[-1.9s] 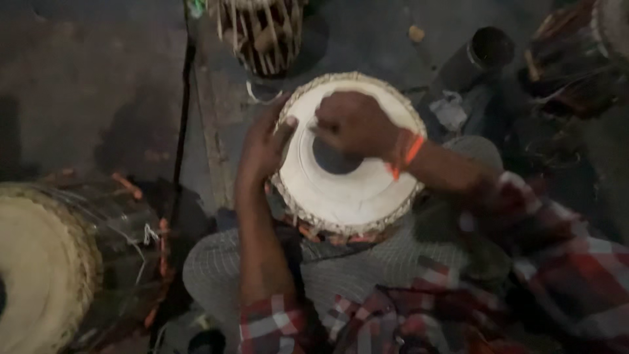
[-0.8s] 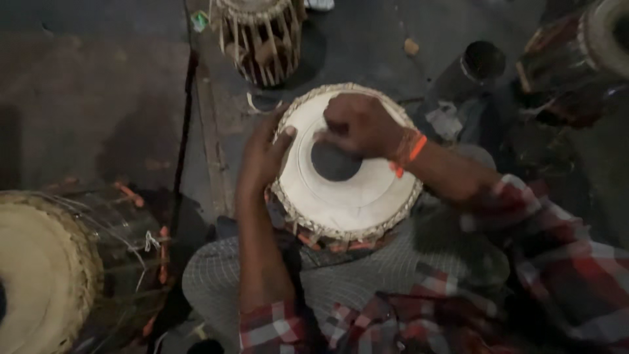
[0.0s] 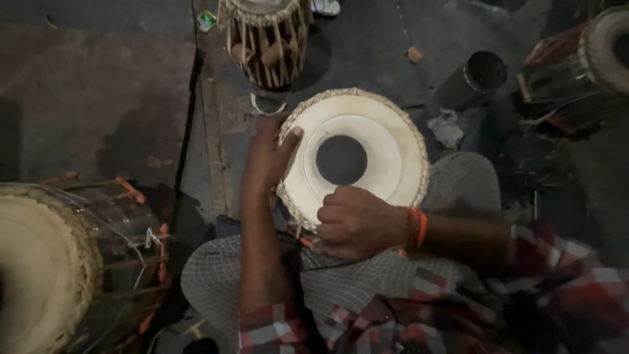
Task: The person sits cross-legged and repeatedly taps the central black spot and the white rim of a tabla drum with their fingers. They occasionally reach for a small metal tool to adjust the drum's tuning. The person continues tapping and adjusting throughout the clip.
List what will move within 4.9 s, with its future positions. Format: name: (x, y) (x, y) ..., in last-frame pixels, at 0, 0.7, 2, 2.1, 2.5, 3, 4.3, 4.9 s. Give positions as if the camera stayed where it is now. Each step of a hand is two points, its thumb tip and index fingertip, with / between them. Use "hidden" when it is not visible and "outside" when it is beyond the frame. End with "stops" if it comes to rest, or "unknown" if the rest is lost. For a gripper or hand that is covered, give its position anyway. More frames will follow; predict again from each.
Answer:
small dark polishing stone: (341, 131) (342, 131) hidden hidden hidden hidden hidden (308, 158)
left hand: (297, 129)/(285, 113) (301, 131)/(292, 107) (303, 132)/(291, 110) (300, 132)/(288, 113) (294, 128)/(284, 115) (297, 129)/(279, 109) (327, 173)/(313, 142) (306, 164)/(306, 150)
right hand: (328, 233)/(336, 219) (325, 140)/(344, 136) (326, 223)/(338, 212) (326, 223)/(336, 212) (315, 222)/(324, 213) (318, 217)/(334, 207) (316, 172)/(304, 131) (497, 184)/(503, 174)

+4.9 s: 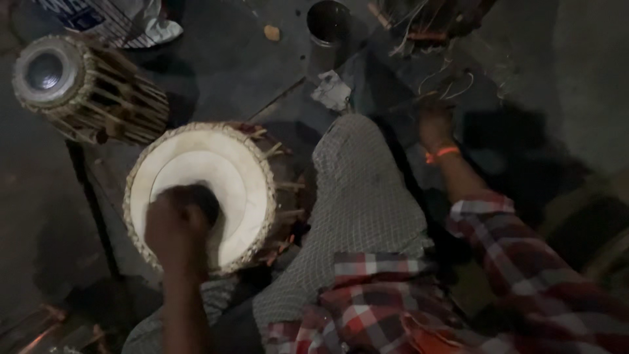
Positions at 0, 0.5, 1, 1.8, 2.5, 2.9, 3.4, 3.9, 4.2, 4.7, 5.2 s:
small dark polishing stone: (193, 199) (189, 208) (193, 202) (200, 192) (178, 195) (181, 195) (186, 205) (174, 210) (174, 208) (171, 207) (170, 203)
left hand: (195, 204)/(187, 193) (184, 207)/(176, 198) (165, 203)/(161, 195) (198, 197)/(195, 191) (175, 189)/(174, 186) (184, 190)/(181, 186) (193, 203)/(187, 197) (176, 206)/(175, 201) stops
right hand: (414, 112)/(416, 98) (409, 140)/(409, 138) (407, 74)/(412, 70) (375, 108)/(393, 93) (365, 112)/(378, 106) (372, 105)/(375, 95) (390, 112)/(399, 85) (381, 123)/(391, 98) (379, 120)/(387, 92) stops

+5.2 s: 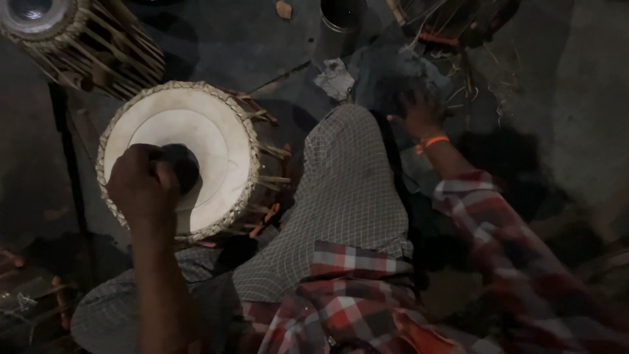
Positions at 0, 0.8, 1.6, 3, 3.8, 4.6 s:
tabla drum with white head and black spot: (185, 162) (185, 162) (185, 162) (226, 151) (222, 151) (218, 154)
left hand: (161, 164)/(159, 162) (291, 269)/(291, 259) (115, 135)/(104, 122) (159, 120)/(162, 105) (158, 123)/(141, 114) (162, 126)/(155, 106)
right hand: (384, 114)/(398, 88) (421, 84)/(414, 88) (396, 76)/(389, 68) (241, 204)/(208, 168) (237, 189)/(211, 169) (239, 199)/(210, 165)

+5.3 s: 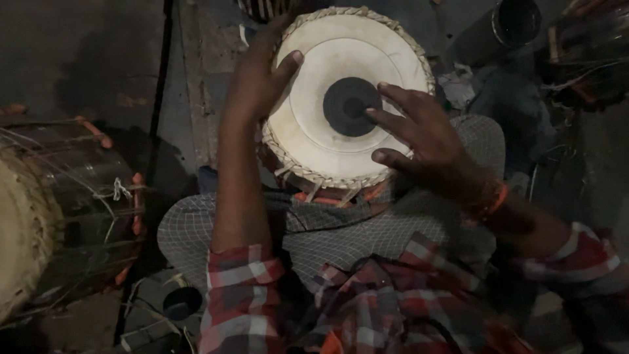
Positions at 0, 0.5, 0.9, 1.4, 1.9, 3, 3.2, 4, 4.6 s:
tabla drum with white head and black spot: (349, 100) (348, 103) (348, 104) (348, 104) (335, 105) (348, 104) stops
left hand: (299, 54)/(280, 17) (299, 60)/(285, 24) (298, 61)/(284, 24) (294, 62)/(282, 27) (281, 66)/(253, 39) (299, 62)/(283, 30) (299, 62)/(283, 30) (298, 63)/(283, 31) (303, 64)/(266, 31)
right hand: (376, 159)/(375, 113) (362, 158)/(353, 115) (359, 156)/(352, 108) (522, 80)/(510, 81) (514, 144)/(530, 122) (369, 159)/(360, 115) (366, 155)/(359, 113) (363, 155)/(355, 114) (381, 143)/(378, 101)

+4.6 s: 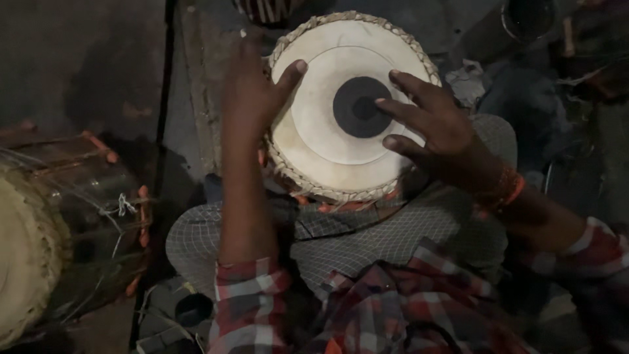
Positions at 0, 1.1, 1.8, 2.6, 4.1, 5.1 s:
tabla drum with white head and black spot: (353, 108) (352, 111) (349, 115) (350, 114) (345, 122) (348, 116)
left hand: (306, 68)/(267, 35) (308, 66)/(285, 31) (300, 68)/(283, 34) (302, 65)/(284, 30) (301, 69)/(291, 38) (293, 71)/(267, 51)
right hand: (388, 148)/(384, 104) (370, 152)/(366, 108) (377, 154)/(363, 115) (367, 145)/(362, 103) (365, 147)/(352, 112) (381, 123)/(381, 84)

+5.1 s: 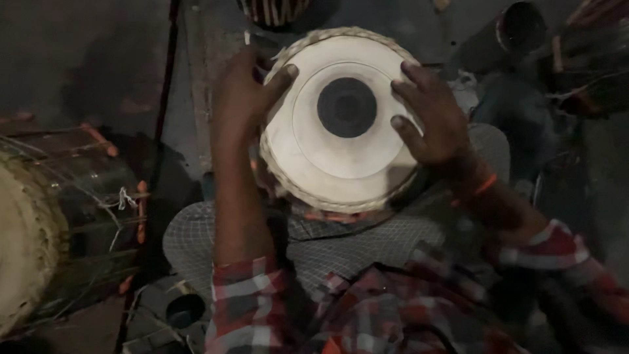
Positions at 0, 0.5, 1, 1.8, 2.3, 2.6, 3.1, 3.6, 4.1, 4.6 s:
left hand: (296, 74)/(271, 54) (305, 75)/(297, 40) (304, 75)/(296, 42) (303, 69)/(288, 45) (305, 71)/(297, 39) (304, 75)/(294, 43) (301, 72)/(280, 57) (306, 69)/(300, 39) (305, 70)/(295, 45) (306, 65)/(289, 34)
right hand: (382, 128)/(384, 90) (366, 155)/(356, 113) (357, 153)/(342, 110) (354, 151)/(352, 107) (367, 153)/(356, 119) (351, 163)/(337, 123) (362, 163)/(358, 118) (357, 169)/(347, 127) (349, 171)/(345, 121) (373, 165)/(367, 123)

